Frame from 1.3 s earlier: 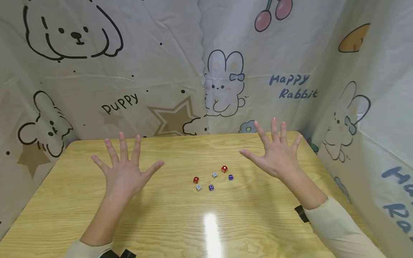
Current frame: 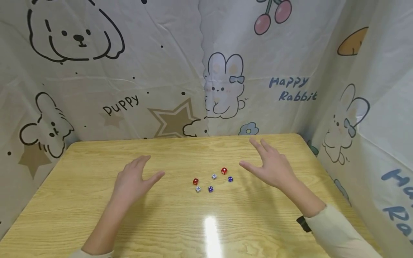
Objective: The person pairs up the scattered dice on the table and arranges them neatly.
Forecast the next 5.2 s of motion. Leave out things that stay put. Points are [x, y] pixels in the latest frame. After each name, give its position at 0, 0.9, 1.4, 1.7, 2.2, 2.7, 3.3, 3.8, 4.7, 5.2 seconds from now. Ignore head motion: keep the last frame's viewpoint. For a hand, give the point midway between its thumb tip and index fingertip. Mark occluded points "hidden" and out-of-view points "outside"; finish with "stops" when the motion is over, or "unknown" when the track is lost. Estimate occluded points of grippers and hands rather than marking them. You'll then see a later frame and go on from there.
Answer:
white die: [198, 189] [198, 189] [198, 189] [198, 189] [198, 189] [198, 189] [198, 189] [198, 191] [198, 208] [200, 213]
left hand: [158, 163] [179, 180] [187, 186] [190, 187] [196, 188] [197, 188] [198, 189] [198, 191] [198, 206] [200, 211]
right hand: [245, 150] [239, 168] [233, 179] [230, 184] [226, 187] [223, 189] [222, 192] [221, 193] [213, 205] [208, 210]

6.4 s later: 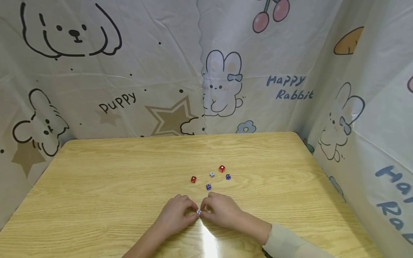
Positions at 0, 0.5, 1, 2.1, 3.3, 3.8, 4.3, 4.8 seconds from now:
white die: [212, 174] [212, 174] [212, 174] [212, 176] [220, 185] [220, 198] [216, 208] [210, 210]
right hand: [201, 209] [212, 188] [214, 177] [212, 173] [219, 184] [220, 197] [216, 206] [210, 209]

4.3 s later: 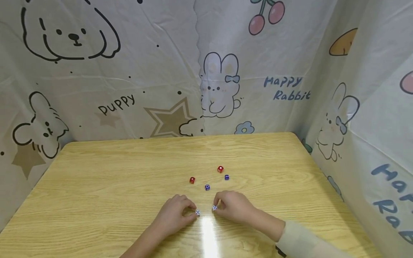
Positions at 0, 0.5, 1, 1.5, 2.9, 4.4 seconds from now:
white die: [214, 208] [209, 210] [205, 213] stops
blue die: [207, 187] [207, 187] [207, 187] [207, 187] [207, 187] [199, 194]
left hand: [197, 210] [197, 211] [197, 211] [198, 212] [196, 195] [200, 193]
right hand: [215, 206] [209, 209] [206, 211] stops

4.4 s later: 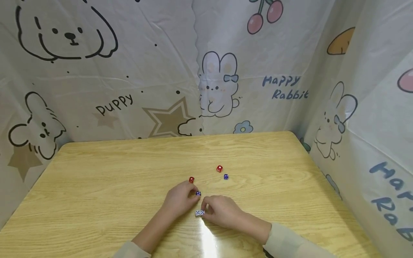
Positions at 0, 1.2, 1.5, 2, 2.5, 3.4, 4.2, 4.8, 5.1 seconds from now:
blue die: [226, 176] [226, 176] [226, 176] [226, 176] [226, 176] [226, 176] [226, 178] [222, 184] [218, 186]
right hand: [202, 211] [202, 211] [202, 210] [215, 194] [227, 180] [226, 175] [226, 178] [222, 183] [219, 185]

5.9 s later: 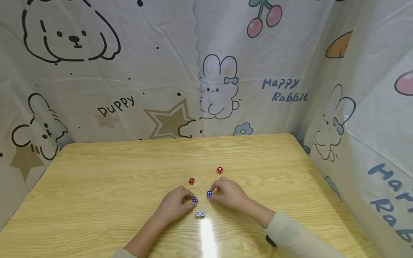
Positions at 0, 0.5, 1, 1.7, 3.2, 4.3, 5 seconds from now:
blue die: [209, 193] [202, 199] stops
red die: [192, 181] [192, 181] [192, 181] [192, 181] [191, 180] [192, 188] [193, 190]
left hand: [196, 200] [196, 200] [196, 200] [196, 200] [191, 181] [192, 189] [193, 191]
right hand: [210, 193] [204, 198] stops

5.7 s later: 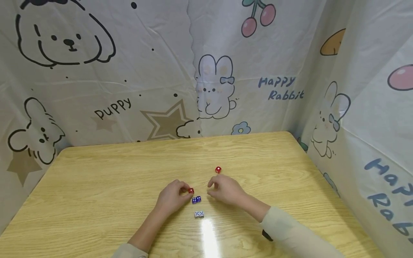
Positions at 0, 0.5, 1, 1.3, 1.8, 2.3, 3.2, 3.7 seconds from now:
red die: [218, 170] [218, 170] [218, 170] [218, 170] [218, 170] [218, 170] [214, 176] [211, 178]
right hand: [208, 188] [218, 179] [221, 173] [221, 170] [218, 170] [219, 170] [214, 176] [212, 178]

